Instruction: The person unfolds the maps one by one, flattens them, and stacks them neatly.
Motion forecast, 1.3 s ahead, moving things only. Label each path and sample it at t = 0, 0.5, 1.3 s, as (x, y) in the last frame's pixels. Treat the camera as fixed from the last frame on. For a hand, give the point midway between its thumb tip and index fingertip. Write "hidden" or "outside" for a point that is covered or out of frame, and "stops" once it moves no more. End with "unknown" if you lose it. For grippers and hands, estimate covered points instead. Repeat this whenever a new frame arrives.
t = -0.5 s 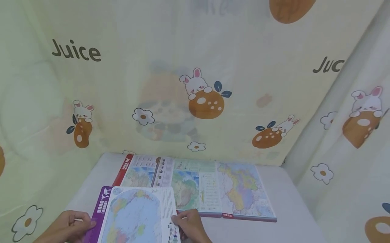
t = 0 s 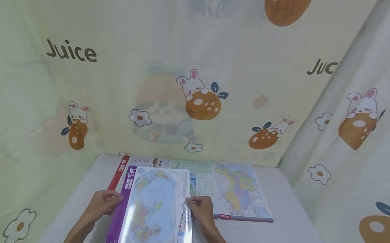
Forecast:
purple-edged folding world map: (154, 206) (168, 191) (175, 184)
left hand: (132, 196) (150, 180) (158, 173)
right hand: (193, 198) (205, 183) (208, 176)

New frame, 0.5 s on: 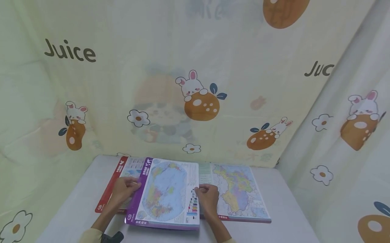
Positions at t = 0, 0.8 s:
purple-edged folding world map: (166, 192) (173, 185)
left hand: (148, 181) (156, 174)
right hand: (203, 184) (206, 176)

